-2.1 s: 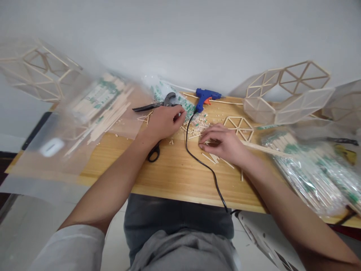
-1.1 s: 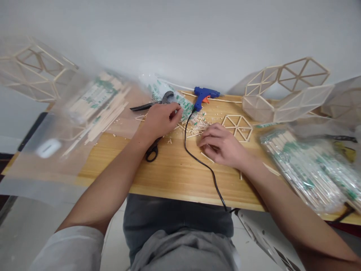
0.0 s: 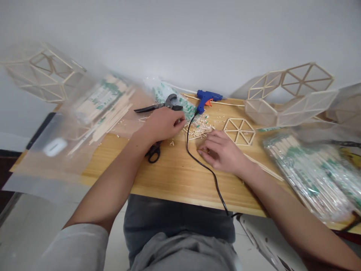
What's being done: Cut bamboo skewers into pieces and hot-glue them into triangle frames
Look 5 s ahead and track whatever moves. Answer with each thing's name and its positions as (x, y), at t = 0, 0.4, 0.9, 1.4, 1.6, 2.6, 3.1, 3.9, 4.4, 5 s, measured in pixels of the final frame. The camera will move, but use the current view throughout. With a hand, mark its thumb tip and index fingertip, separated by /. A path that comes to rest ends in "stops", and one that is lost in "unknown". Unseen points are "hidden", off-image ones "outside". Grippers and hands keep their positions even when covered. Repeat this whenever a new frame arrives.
short bamboo piece: hidden (193, 138) (196, 138) (194, 135) (185, 137) hidden hidden hidden hidden hidden
left hand: (185, 122)/(181, 124) (182, 133)/(181, 135) (186, 136)/(184, 139) (189, 137)/(187, 140) (174, 136)/(175, 139) (167, 138)/(167, 143) (170, 135)/(170, 140) (175, 131)/(174, 134) (175, 138)/(175, 142) (176, 113)/(175, 113)
right hand: (201, 150)/(201, 153) (208, 137)/(207, 138) (213, 135)/(210, 136) (213, 135)/(210, 136) (213, 135)/(210, 136) (211, 136)/(208, 138) (210, 136)/(208, 138) (210, 137)/(208, 139) (210, 137)/(208, 139) (185, 148)/(183, 147)

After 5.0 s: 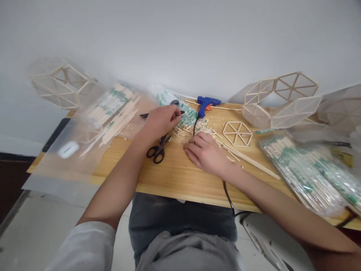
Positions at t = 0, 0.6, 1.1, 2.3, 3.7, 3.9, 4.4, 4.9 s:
left hand: (178, 117)/(178, 117) (180, 113)/(181, 112) stops
right hand: (187, 149)/(185, 149) (181, 144)/(182, 145) (187, 145)/(187, 147) unknown

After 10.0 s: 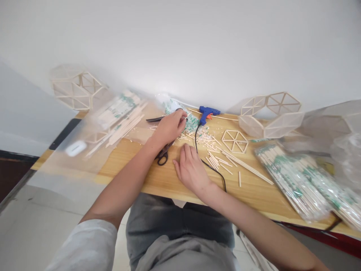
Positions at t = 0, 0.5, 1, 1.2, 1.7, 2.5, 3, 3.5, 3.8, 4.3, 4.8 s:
short bamboo piece: (187, 117) (187, 118) (187, 118) (186, 118) (187, 117) (187, 117) (186, 117) (190, 124) (190, 127) (193, 128) (194, 134)
left hand: (183, 121)/(186, 118) (183, 121)/(186, 118) (183, 121)/(186, 118) (183, 121)/(186, 117) (183, 121)/(186, 118) (183, 120)/(186, 118) (182, 121)/(185, 117) (188, 125)/(190, 125) (191, 127)/(190, 128) (195, 129)/(191, 131) (198, 135)/(189, 135)
right hand: (175, 160)/(181, 148) (174, 160)/(180, 148) (175, 160)/(179, 150) (175, 160)/(180, 151) (174, 159)/(181, 146) (177, 159)/(174, 156) (184, 151)/(179, 152) (220, 129)/(218, 128) (222, 135)/(224, 139) (218, 136)/(224, 144) (219, 138)/(217, 139)

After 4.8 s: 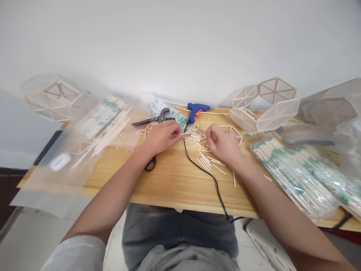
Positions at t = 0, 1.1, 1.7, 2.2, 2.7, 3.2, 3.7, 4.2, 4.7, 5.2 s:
short bamboo piece: (182, 135) (182, 137) (182, 134) (183, 132) (184, 130) (189, 136) (187, 134) (188, 133) (189, 129) (190, 134)
short bamboo piece: hidden hidden hidden hidden (202, 127) (196, 134) (202, 136) hidden hidden hidden
short bamboo piece: hidden hidden hidden hidden hidden hidden hidden hidden (200, 128) (196, 136)
left hand: (186, 135)/(177, 136) (185, 137)/(180, 137) (181, 135)/(184, 135) (182, 132)/(183, 133) (183, 131)/(184, 132) (192, 137)/(191, 137) (189, 135)/(188, 136) (188, 135)/(188, 133) (187, 134)/(191, 126) (194, 138)/(192, 130)
right hand: (209, 136)/(207, 137) (213, 135)/(206, 136) (206, 137)/(203, 139) (205, 134)/(204, 136) (205, 129)/(207, 125) (196, 135)/(201, 130) (208, 136)/(208, 137) (207, 135)/(207, 136) (203, 132)/(199, 129) (194, 139)/(196, 136)

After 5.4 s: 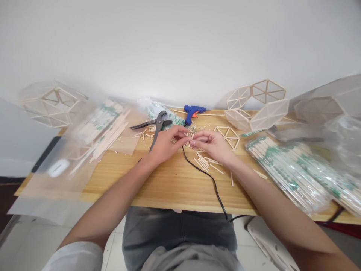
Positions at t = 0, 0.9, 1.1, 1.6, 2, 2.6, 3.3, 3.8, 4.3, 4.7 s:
short bamboo piece: (188, 139) (190, 140) (187, 138) (185, 137) (189, 139) (190, 140) (191, 143) (179, 130) (182, 133) (188, 139)
short bamboo piece: (191, 141) (192, 140) (188, 138) (187, 136) (191, 139) (191, 140) (192, 143) (180, 129) (183, 132) (189, 139)
short bamboo piece: hidden hidden hidden hidden (196, 136) (192, 139) (193, 142) (181, 128) (184, 132) (190, 138)
left hand: (190, 138)/(187, 133) (192, 148)/(192, 135) (188, 146)/(186, 132) (188, 144)/(184, 131) (192, 147)/(190, 133) (194, 148)/(192, 134) (194, 151)/(195, 136) (181, 137)/(178, 123) (185, 140)/(181, 126) (190, 146)/(190, 132)
right hand: (190, 143)/(192, 139) (190, 141)/(193, 135) (195, 140)/(198, 140) (197, 146)/(199, 147) (194, 136)/(191, 136) (191, 137)/(187, 136) (189, 139)/(186, 139) (188, 151)/(185, 148) (201, 145)/(190, 140) (189, 141)/(188, 144)

